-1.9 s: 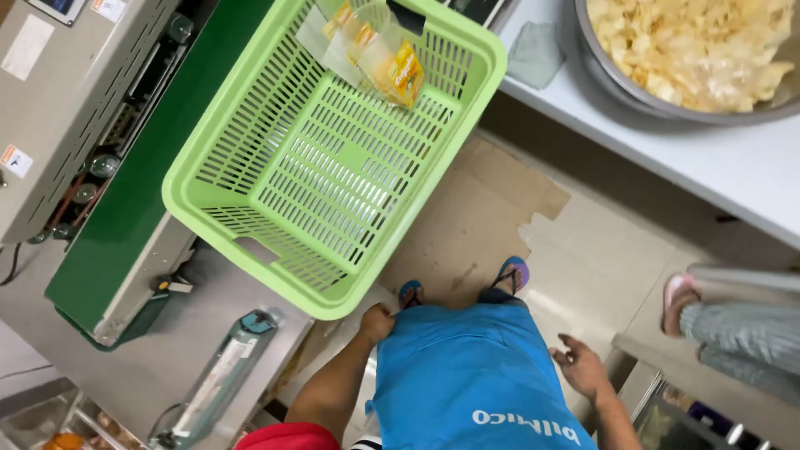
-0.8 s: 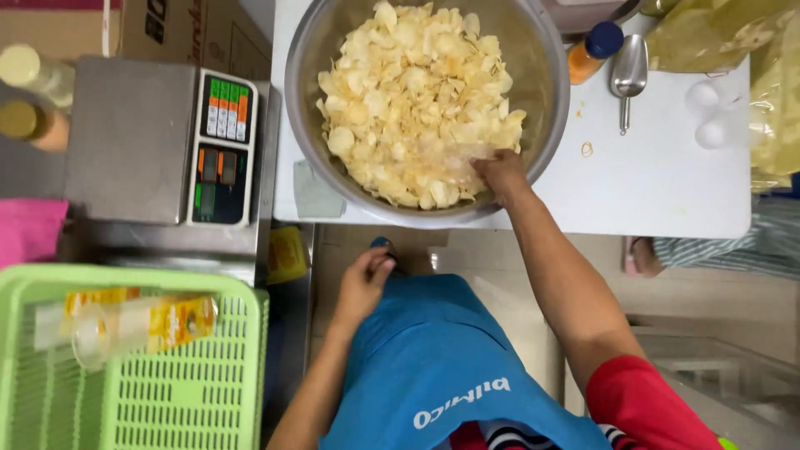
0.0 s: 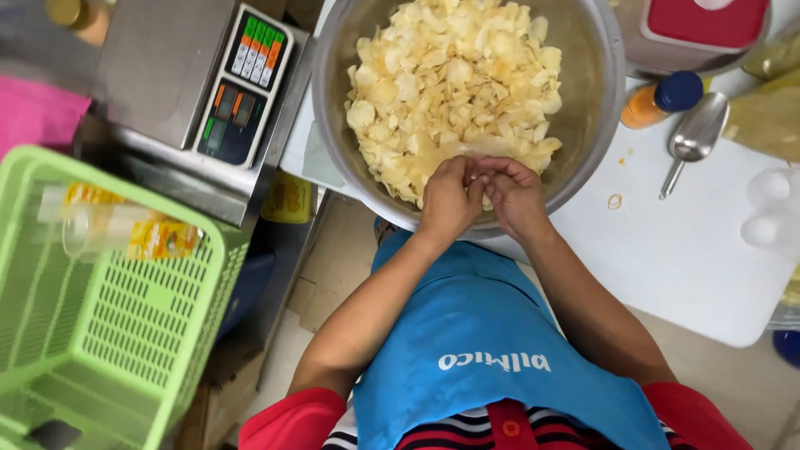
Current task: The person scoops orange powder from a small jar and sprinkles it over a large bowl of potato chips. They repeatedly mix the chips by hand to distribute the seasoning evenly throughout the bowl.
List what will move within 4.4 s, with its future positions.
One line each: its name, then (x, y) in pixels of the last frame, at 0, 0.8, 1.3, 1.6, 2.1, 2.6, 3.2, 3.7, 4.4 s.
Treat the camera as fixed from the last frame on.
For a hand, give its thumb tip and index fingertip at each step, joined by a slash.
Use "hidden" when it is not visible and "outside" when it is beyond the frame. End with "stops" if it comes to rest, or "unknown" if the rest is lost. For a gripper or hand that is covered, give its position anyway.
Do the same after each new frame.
dark blue jar lid: (679, 91) (679, 91) (679, 91) (679, 91) (679, 91) (679, 91) (679, 91) (672, 86) (629, 207)
left hand: (482, 179)/(473, 174) (470, 178)/(466, 180) (494, 176)/(495, 172) (503, 159)/(502, 160) (507, 158)/(505, 159) (505, 164)/(502, 164) (515, 202)/(515, 177) (459, 216)/(455, 206) (452, 252)/(439, 258)
right hand: (485, 175)/(481, 158) (472, 179)/(464, 170) (484, 101)/(465, 114) (482, 104)/(475, 105) (513, 81)/(472, 80) (491, 57)/(469, 67) (504, 100)/(505, 85) (646, 86)/(680, 81) (616, 211)/(651, 191)

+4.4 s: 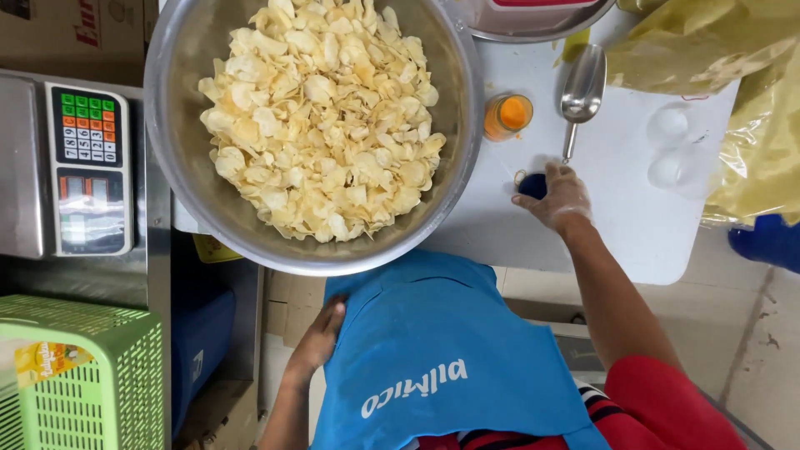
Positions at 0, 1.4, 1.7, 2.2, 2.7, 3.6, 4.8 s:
small metal spoon: hidden hidden hidden outside outside (517, 6) (530, 129)
left hand: (348, 293)/(350, 291) (253, 321)/(256, 310) (195, 216)/(155, 181) (265, 279)/(234, 282) (283, 309)/(259, 308) (298, 302)/(282, 291) (344, 276)/(338, 274)
right hand: (514, 199)/(547, 166) (448, 114)/(467, 76) (505, 65)/(515, 53) outside outside (582, 6)/(565, 33) (546, 150)/(541, 151)

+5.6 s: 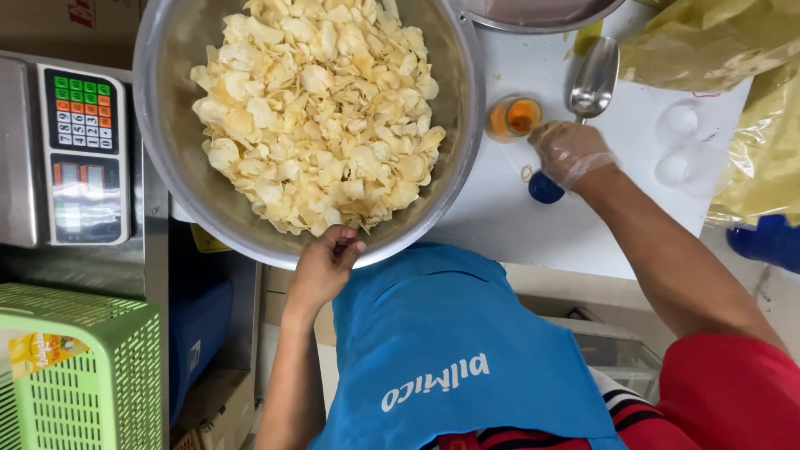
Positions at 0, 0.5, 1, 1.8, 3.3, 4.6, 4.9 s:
small metal spoon: (530, 127) (531, 127) (525, 135) (529, 135) (531, 135) (358, 159) (313, 173)
left hand: (362, 243)/(355, 237) (363, 245)/(356, 239) (359, 249)/(354, 243) (354, 256)/(350, 248) (366, 252)/(361, 245) (395, 166)/(397, 169) (340, 190)/(345, 198)
right hand: (544, 144)/(544, 149) (543, 134)/(543, 139) (543, 154)/(544, 159) (550, 173)/(558, 172) (565, 152)/(559, 152) (405, 190)/(401, 194) (380, 137)/(369, 155)

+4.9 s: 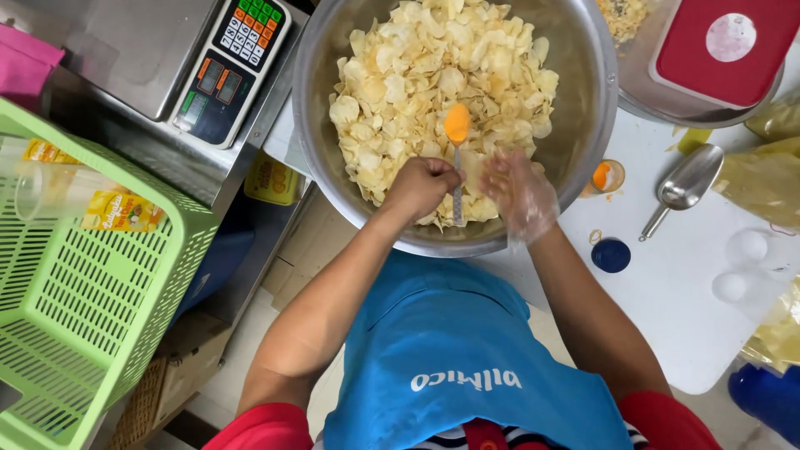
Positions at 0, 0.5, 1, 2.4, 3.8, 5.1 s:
small metal spoon: (456, 153) (433, 135) (351, 84) (310, 161) (348, 135) (588, 163)
left hand: (461, 179)/(459, 187) (422, 163)/(421, 169) (343, 125)/(328, 147) (300, 190)/(308, 194) (325, 173)/(332, 172) (537, 179)/(535, 171)
right hand: (517, 147)/(494, 160) (464, 95)/(448, 103) (447, 135)/(433, 107) (515, 15)/(513, 10) (491, 144)/(521, 140) (582, 188)/(624, 167)

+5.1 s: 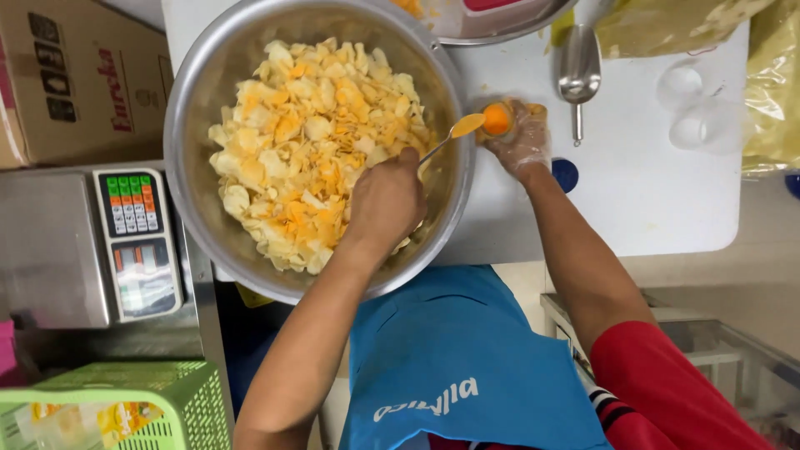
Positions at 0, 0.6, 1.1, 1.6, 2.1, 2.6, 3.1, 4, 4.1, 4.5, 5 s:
small metal spoon: (445, 141) (509, 91) (506, 95) (500, 91) (488, 88) (482, 98) (332, 198) (119, 295) (130, 297) (135, 306) (129, 262)
left hand: (412, 184)/(409, 176) (489, 103)/(490, 102) (496, 100)/(490, 114) (486, 92)/(480, 96) (471, 99)/(471, 97) (447, 112)/(451, 108) (315, 231)/(325, 206) (119, 339)/(129, 321) (130, 337)/(137, 318) (135, 343)/(137, 326) (124, 300)/(136, 285)
right hand: (484, 143)/(507, 100) (502, 126)/(534, 89) (502, 116)/(523, 83) (502, 117)/(522, 84) (518, 125)/(535, 86) (552, 100)/(537, 98) (370, 135)/(350, 150) (314, 255)/(321, 247) (298, 275)/(306, 267) (290, 101)/(283, 114) (303, 39)/(294, 48)

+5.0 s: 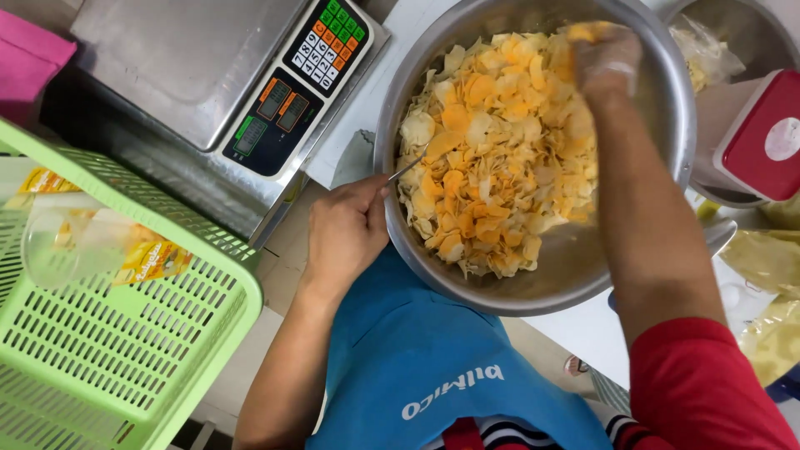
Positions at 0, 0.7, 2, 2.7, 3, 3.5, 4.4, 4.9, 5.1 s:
small metal spoon: (418, 161) (442, 161) (432, 191) (428, 201) (419, 195) (428, 191) (413, 191) (411, 191) (450, 179)
pile of potato chips: (500, 150) (512, 153) (503, 157) (496, 157) (509, 152) (505, 151) (498, 157) (517, 166) (514, 166)
left hand: (378, 192)/(399, 186) (406, 186)/(417, 178) (403, 210)/(410, 204) (399, 220)/(407, 213) (390, 223)/(394, 215) (395, 217)/(402, 211) (383, 224)/(383, 215) (382, 223)/(382, 214) (415, 207)/(422, 200)
right hand: (603, 56)/(586, 53) (593, 181)/(598, 168) (575, 164)/(586, 167) (533, 181)/(527, 200) (540, 131)/(551, 120) (511, 218)/(514, 179) (552, 51)/(555, 33) (507, 188)/(494, 150) (546, 217)/(553, 168)

